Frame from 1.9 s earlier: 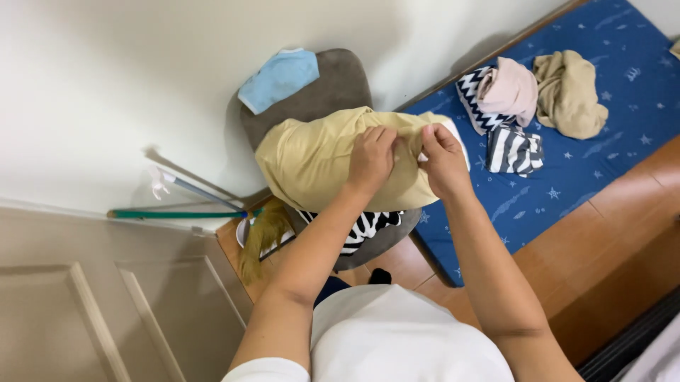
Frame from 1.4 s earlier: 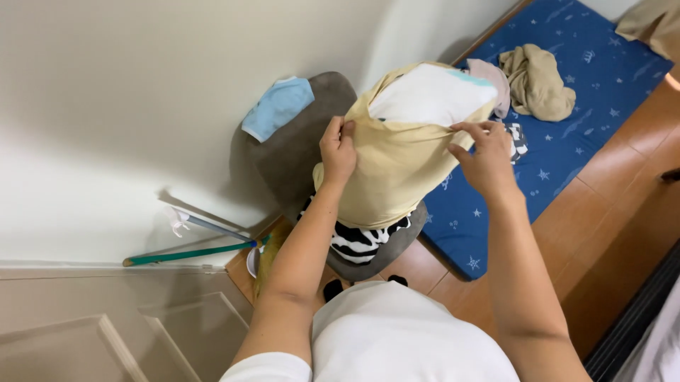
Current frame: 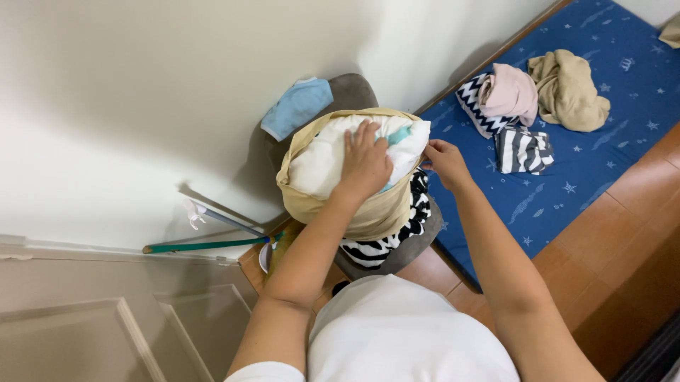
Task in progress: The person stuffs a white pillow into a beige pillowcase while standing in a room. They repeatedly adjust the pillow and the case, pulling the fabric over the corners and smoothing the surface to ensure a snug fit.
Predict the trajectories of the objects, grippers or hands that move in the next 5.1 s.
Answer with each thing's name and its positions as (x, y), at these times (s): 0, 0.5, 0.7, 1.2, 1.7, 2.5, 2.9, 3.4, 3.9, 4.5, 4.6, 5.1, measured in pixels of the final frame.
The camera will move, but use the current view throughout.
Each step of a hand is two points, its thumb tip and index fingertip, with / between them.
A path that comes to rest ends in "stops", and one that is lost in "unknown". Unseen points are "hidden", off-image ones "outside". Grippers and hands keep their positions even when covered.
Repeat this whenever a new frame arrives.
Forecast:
beige pillowcase: (367, 210) (370, 219) (374, 216) (373, 213) (383, 217) (381, 223) (365, 202) (377, 191) (371, 192) (389, 198) (391, 202) (388, 191)
white pillow with teal print: (356, 154) (336, 162) (334, 161) (363, 147) (375, 141) (378, 147) (396, 149) (416, 137) (415, 137) (409, 156) (410, 156) (393, 145)
left hand: (389, 157)/(384, 146) (405, 172)/(402, 173) (401, 170)/(406, 172) (378, 196)/(374, 175) (401, 196)/(401, 189) (394, 200)/(392, 196) (354, 135)/(339, 133) (358, 137)/(365, 135) (353, 133)/(354, 126) (392, 186)/(406, 177) (398, 189)/(402, 173) (391, 187)/(384, 156)
right hand: (423, 145)/(419, 146) (437, 137)/(433, 138) (435, 135)/(430, 136) (466, 127)/(460, 124) (471, 126)/(472, 122) (381, 157)/(379, 176) (423, 155)/(406, 169) (355, 206)/(377, 154) (376, 195)/(387, 162) (397, 117)/(399, 128) (396, 118)/(398, 127) (404, 107)/(402, 109)

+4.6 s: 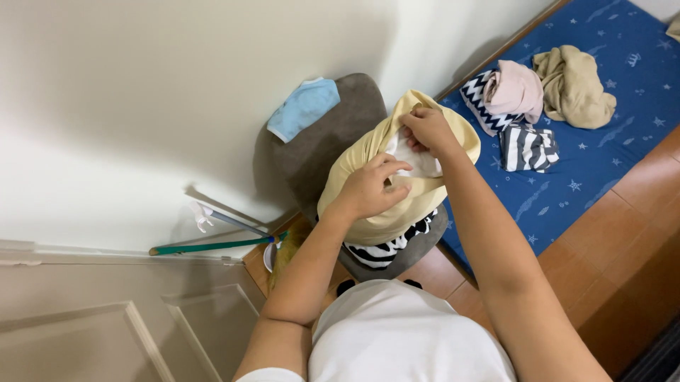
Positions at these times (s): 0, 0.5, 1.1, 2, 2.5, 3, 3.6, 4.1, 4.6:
beige pillowcase: (398, 202) (395, 190) (386, 178) (385, 176) (373, 157) (385, 180) (380, 173) (367, 173) (342, 168)
white pillow with teal print: (416, 155) (399, 143) (394, 157) (397, 154) hidden hidden hidden hidden hidden
left hand: (406, 189)/(410, 172) (397, 186)/(390, 155) (369, 145)/(364, 133) (401, 183)/(381, 140) (364, 122)/(377, 109) (458, 129)/(465, 124) (343, 226)/(331, 204) (332, 205)/(333, 201) (365, 226)/(366, 225)
right hand: (402, 116)/(403, 125) (410, 105)/(408, 108) (419, 140)/(424, 151) (459, 121)/(461, 115) (460, 139)/(471, 132) (442, 191)/(461, 184) (444, 177)/(458, 184) (373, 203)/(377, 211) (379, 205)/(366, 208)

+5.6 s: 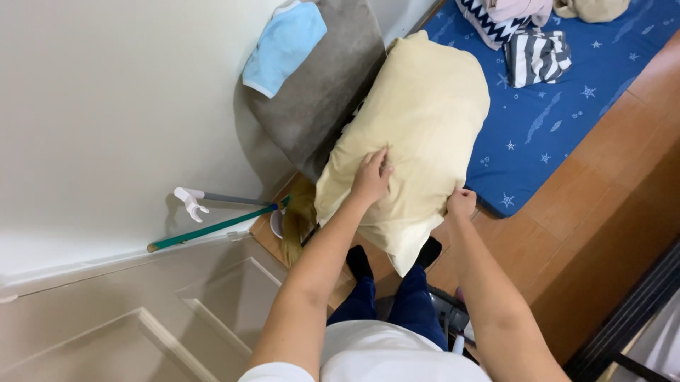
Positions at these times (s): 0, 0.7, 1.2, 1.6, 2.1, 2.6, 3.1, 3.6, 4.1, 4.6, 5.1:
beige pillowcase: (412, 143) (444, 146) (462, 141) (470, 143) (471, 146) (472, 145) (464, 146) (464, 138) (470, 138) (464, 145) (474, 143)
left hand: (391, 167)/(385, 149) (400, 138)/(395, 130) (423, 124)/(418, 124) (444, 99)/(438, 98) (457, 103)/(441, 108) (441, 106)/(442, 110) (455, 103)/(455, 105) (412, 124)/(409, 123) (425, 133)/(424, 131) (442, 133)/(444, 132) (455, 116)/(453, 117)
right hand: (457, 185)/(455, 190) (426, 198)/(455, 170) (433, 183)/(447, 147) (441, 159)/(454, 136) (444, 159)/(456, 130) (462, 150)/(480, 123) (437, 176)/(433, 166) (434, 153)/(439, 148) (471, 140)/(470, 141) (470, 145)/(460, 142) (461, 143)/(465, 134)

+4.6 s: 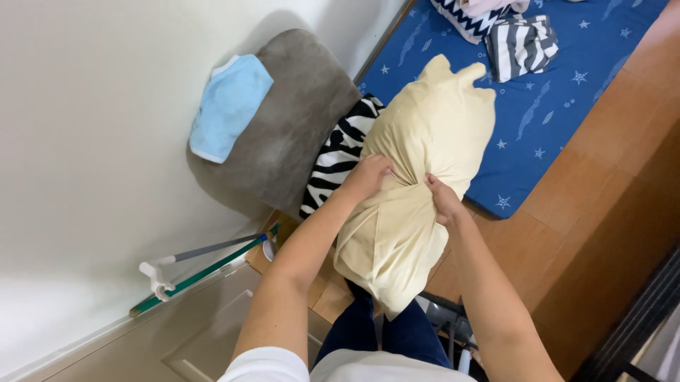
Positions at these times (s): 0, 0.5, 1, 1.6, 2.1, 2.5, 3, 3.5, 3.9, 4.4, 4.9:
beige pillowcase: (414, 178) (425, 174) (424, 176) (428, 172) (427, 176) (418, 174) (418, 168) (426, 169) (420, 174) (416, 187) (418, 177)
left hand: (389, 171)/(391, 170) (403, 148)/(402, 148) (389, 157)/(392, 155) (406, 144)/(404, 144) (413, 139)/(414, 142) (382, 164)/(382, 160) (367, 148)/(365, 146) (383, 161)/(383, 155) (384, 150)/(381, 148) (381, 138)/(380, 136) (393, 144)/(389, 141)
right hand: (422, 177)/(413, 173) (410, 178)/(413, 168) (414, 176)/(417, 177) (417, 174)/(419, 171) (407, 163)/(413, 153) (413, 152)/(402, 156) (393, 187)/(398, 175) (403, 169)/(405, 168) (402, 178)/(414, 166) (398, 182)/(388, 186) (383, 174)/(385, 180)

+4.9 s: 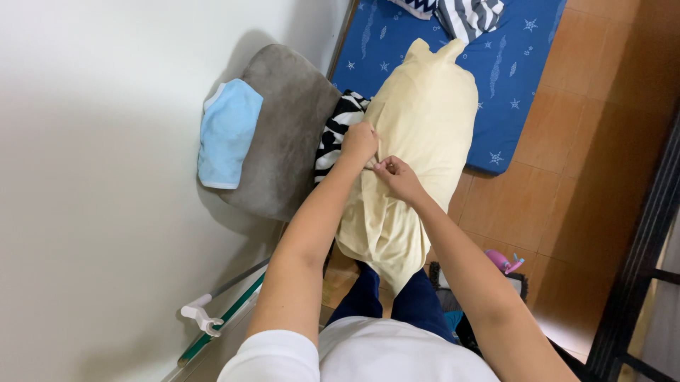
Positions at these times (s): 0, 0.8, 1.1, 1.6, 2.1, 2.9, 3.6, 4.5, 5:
beige pillowcase: (410, 159) (409, 158) (391, 161) (376, 153) (371, 147) (388, 213) (381, 201) (405, 203) (400, 203)
left hand: (378, 133)/(373, 132) (382, 117)/(381, 112) (385, 187)/(374, 172) (322, 168)/(305, 159) (366, 217)/(352, 199) (346, 214)/(341, 203) (309, 210)/(309, 205) (325, 196)/(325, 196) (322, 181)/(323, 186)
right hand: (376, 165)/(379, 170) (378, 173)/(369, 156) (378, 146)/(374, 128) (397, 187)/(407, 192) (390, 185)/(394, 191) (358, 187)/(358, 190) (371, 171)/(375, 171) (357, 224)/(360, 210) (347, 228)/(351, 215)

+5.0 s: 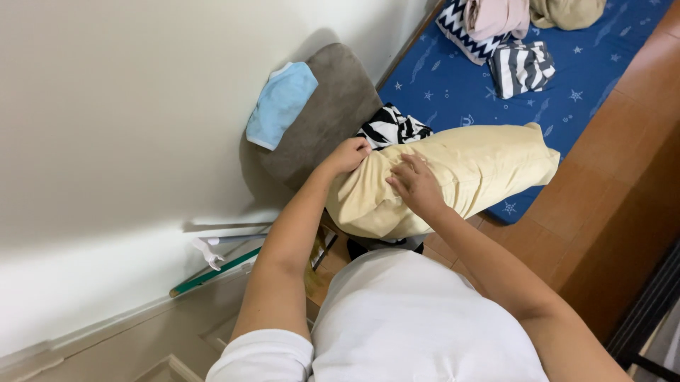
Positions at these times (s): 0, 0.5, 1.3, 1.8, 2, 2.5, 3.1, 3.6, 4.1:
beige pillowcase: (438, 178) (443, 174) (448, 172) (449, 173) (444, 176) (453, 169) (447, 166) (451, 161) (410, 174)
left hand: (370, 149)/(368, 154) (387, 134)/(385, 135) (399, 150)/(401, 149) (408, 141)/(407, 143) (416, 140)/(415, 141) (428, 138)/(423, 139) (411, 175)/(399, 148) (391, 172)/(392, 158) (395, 168)/(391, 156)
right hand: (389, 179)/(395, 170) (399, 166)/(403, 162) (420, 153)/(418, 157) (422, 180)/(423, 173) (416, 182)/(416, 178) (436, 159)/(434, 160) (445, 146)/(447, 138) (479, 131)/(477, 133) (403, 160)/(404, 160)

